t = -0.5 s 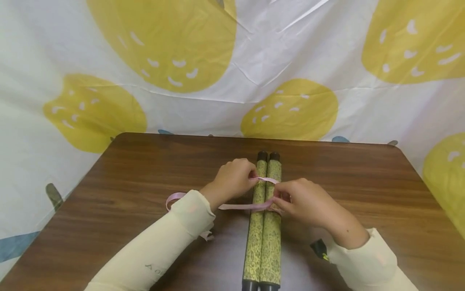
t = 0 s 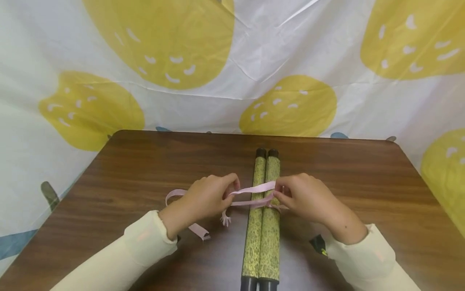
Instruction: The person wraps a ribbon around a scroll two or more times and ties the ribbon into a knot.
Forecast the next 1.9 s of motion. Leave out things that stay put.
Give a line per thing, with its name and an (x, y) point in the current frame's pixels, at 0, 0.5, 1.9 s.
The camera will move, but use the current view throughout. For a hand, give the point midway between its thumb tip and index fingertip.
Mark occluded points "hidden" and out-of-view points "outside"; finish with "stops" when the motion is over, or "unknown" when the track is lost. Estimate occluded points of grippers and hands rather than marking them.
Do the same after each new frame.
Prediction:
left hand: (233, 191) (263, 236) (267, 196)

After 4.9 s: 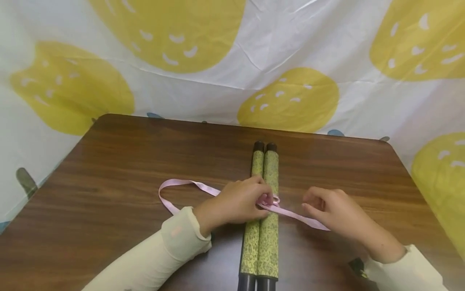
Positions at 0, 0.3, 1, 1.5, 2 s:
pink satin ribbon: (274, 206) (270, 203) (268, 196) stops
left hand: (263, 205) (262, 205) (264, 192) (260, 194) (260, 195)
right hand: (294, 202) (268, 196) (265, 194) stops

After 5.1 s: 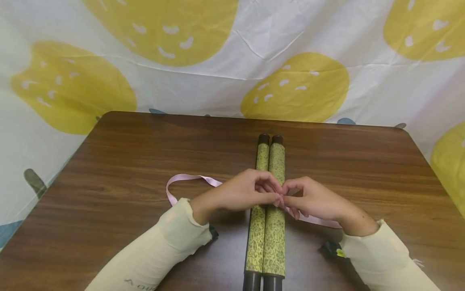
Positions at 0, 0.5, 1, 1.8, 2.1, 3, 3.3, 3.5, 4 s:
pink satin ribbon: (279, 201) (276, 200) (277, 199) (278, 192) (278, 191) (277, 195) (279, 196) (280, 196) (276, 199)
right hand: (274, 197) (273, 198) (275, 196) (273, 197) (273, 196) (274, 195) (277, 192) (276, 193) (279, 209)

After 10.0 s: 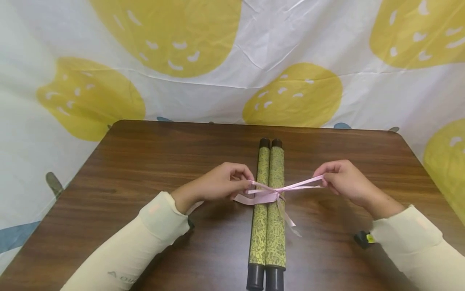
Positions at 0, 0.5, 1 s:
left hand: (248, 183) (238, 186) (232, 195)
right hand: (309, 176) (318, 181) (318, 186)

